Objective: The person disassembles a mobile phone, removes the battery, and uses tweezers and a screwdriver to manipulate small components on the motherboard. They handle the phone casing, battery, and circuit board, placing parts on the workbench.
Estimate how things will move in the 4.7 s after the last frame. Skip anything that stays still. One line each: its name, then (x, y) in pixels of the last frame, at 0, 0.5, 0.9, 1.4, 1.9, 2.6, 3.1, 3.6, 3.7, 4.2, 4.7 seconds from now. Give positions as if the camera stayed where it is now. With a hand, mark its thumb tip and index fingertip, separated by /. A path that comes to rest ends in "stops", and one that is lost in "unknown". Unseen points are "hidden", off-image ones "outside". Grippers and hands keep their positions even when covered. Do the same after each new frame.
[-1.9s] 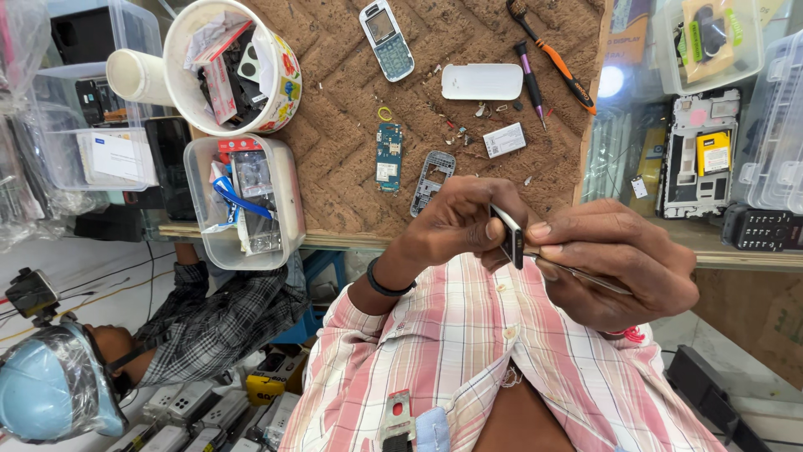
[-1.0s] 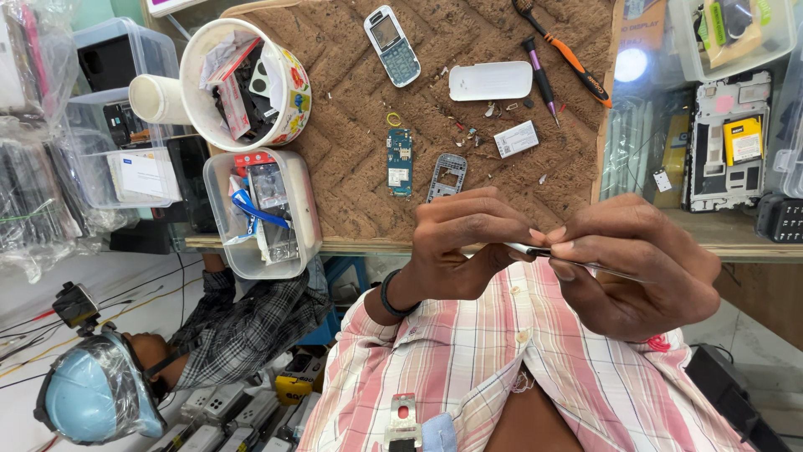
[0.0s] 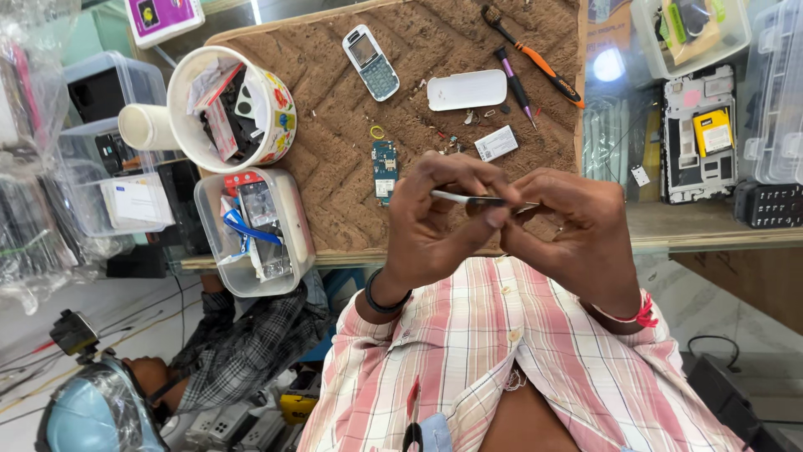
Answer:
small flat black and silver phone part: (468, 200) (460, 197) (475, 196) (382, 90) (354, 53) outside (383, 5) outside outside (381, 7) outside
metal tweezers: (527, 208) (551, 204) (582, 198) (490, 95) (411, 57) outside outside outside outside outside outside
left hand: (495, 213)/(475, 189) (495, 205)/(471, 187) (495, 194)/(484, 187) (408, 79)/(389, 62) (384, 41)/(351, 16) outside (412, 12)/outside (406, 14)/outside (399, 13)/outside (407, 29)/outside (398, 7)/outside
right hand: (498, 225)/(505, 205) (503, 209)/(511, 196) (553, 191)/(592, 171) (415, 96)/(461, 68) (380, 51)/(420, 7) outside outside outside outside outside outside

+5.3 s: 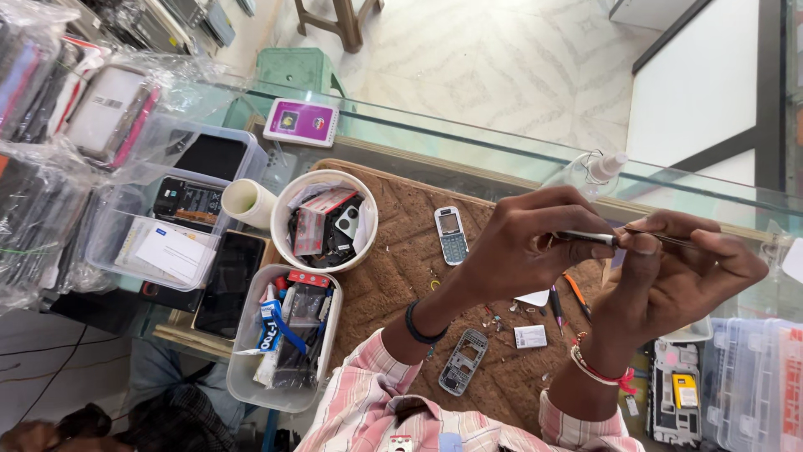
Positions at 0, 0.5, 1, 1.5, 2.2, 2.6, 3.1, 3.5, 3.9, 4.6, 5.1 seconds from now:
small flat black and silver phone part: (586, 237) (588, 239) (592, 235) (586, 234) (591, 246) (586, 254) (587, 256) (588, 257) (589, 258) (598, 255) (612, 239)
metal tweezers: (674, 240) (672, 238) (675, 237) (668, 240) (662, 273) (647, 281) (642, 281) (644, 283) (645, 284) (657, 283) (675, 250)
left hand: (607, 257)/(608, 236) (605, 257)/(612, 236) (609, 257)/(612, 236) (604, 254)/(607, 231) (594, 258)/(608, 241) (587, 265)/(605, 244) (587, 263)/(604, 245) (590, 262)/(605, 248) (594, 267)/(607, 247) (601, 257)/(616, 241) (619, 256)/(628, 228)
right hand: (646, 231)/(693, 251) (645, 229)/(697, 245) (646, 231)/(723, 229) (634, 233)/(697, 238) (638, 263)/(709, 268) (621, 271)/(692, 278) (615, 272)/(687, 277) (618, 274)/(691, 280) (618, 272)/(696, 280) (628, 272)/(707, 279) (665, 250)/(671, 249)

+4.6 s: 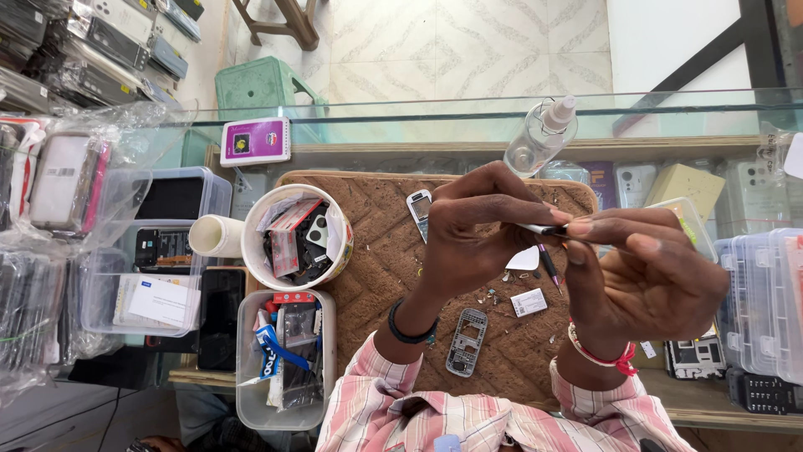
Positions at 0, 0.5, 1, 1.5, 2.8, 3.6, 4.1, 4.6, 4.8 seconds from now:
small flat black and silver phone part: (543, 230) (558, 208) (534, 204) (507, 199) (507, 191) (505, 191) (509, 193) stops
metal tweezers: (609, 247) (624, 206) (617, 227) (592, 228) (575, 232) (573, 235) (576, 237) stops
left hand: (550, 230)/(555, 214) (571, 223)/(569, 194) (542, 203)/(565, 173) (552, 211)/(572, 174) (541, 205)/(561, 170) (557, 219)/(565, 170) (553, 212)/(568, 176) (552, 219)/(572, 185) (552, 227)/(573, 189)
right hand: (578, 241)/(656, 235) (612, 209)/(622, 205) (586, 213)/(660, 199) (567, 219)/(628, 211) (554, 222)/(611, 224) (555, 225)/(610, 227) (553, 228)/(608, 229) (550, 232)/(606, 234) (550, 235)/(604, 235)

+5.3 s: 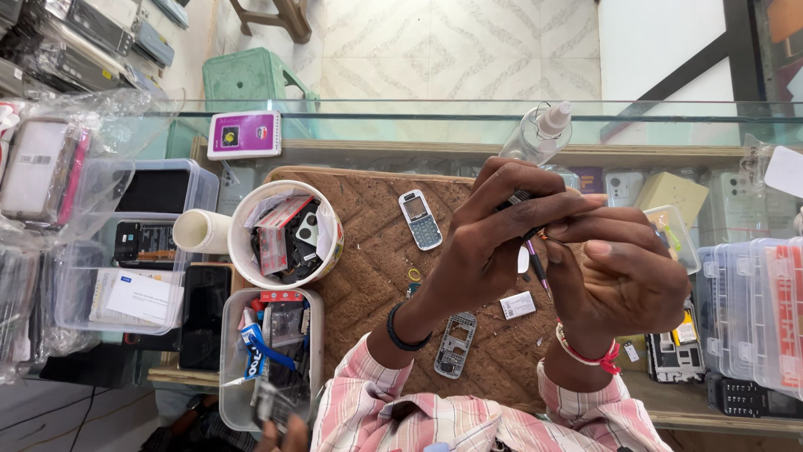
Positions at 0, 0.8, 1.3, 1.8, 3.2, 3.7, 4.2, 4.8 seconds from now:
small flat black and silver phone part: (517, 203) (547, 230) (540, 234) (539, 234) (534, 233) (534, 232) (539, 232) (542, 249)
metal tweezers: (577, 250) (590, 261) (585, 257) (584, 258) (582, 259) (585, 258) (645, 263) (608, 297)
left hand: (559, 233)/(581, 201) (549, 227)/(583, 213) (547, 230)/(565, 222) (551, 230)/(565, 220) (554, 236)/(564, 221) (554, 238)/(561, 221) (547, 241)/(559, 232) (550, 244)/(559, 240)
right hand: (557, 241)/(611, 246) (565, 251)/(622, 253) (562, 251)/(613, 250) (561, 251)/(612, 250) (558, 247)/(604, 248) (561, 247)/(610, 247) (599, 243)/(626, 239) (556, 262)/(588, 264)

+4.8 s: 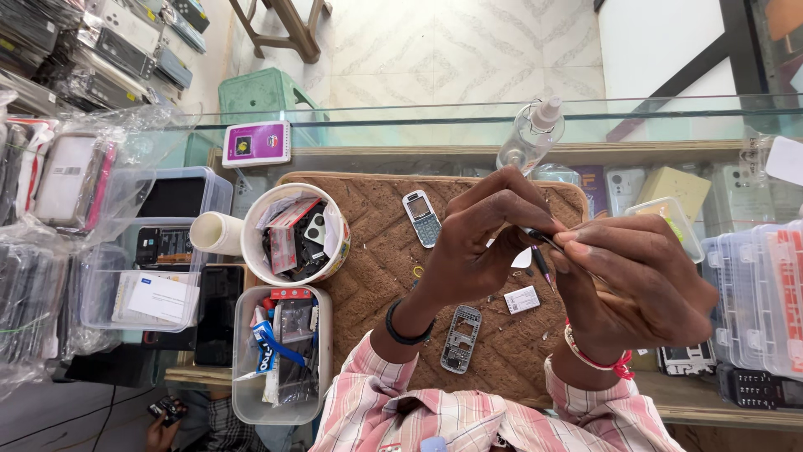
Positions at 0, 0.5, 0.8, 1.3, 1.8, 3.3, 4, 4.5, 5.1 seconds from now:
right hand: (549, 247)/(579, 247) (549, 249)/(580, 249) (551, 245)/(582, 242) (555, 245)/(586, 240) (545, 243)/(574, 237) (570, 262)/(592, 246) (559, 254)/(588, 243) stops

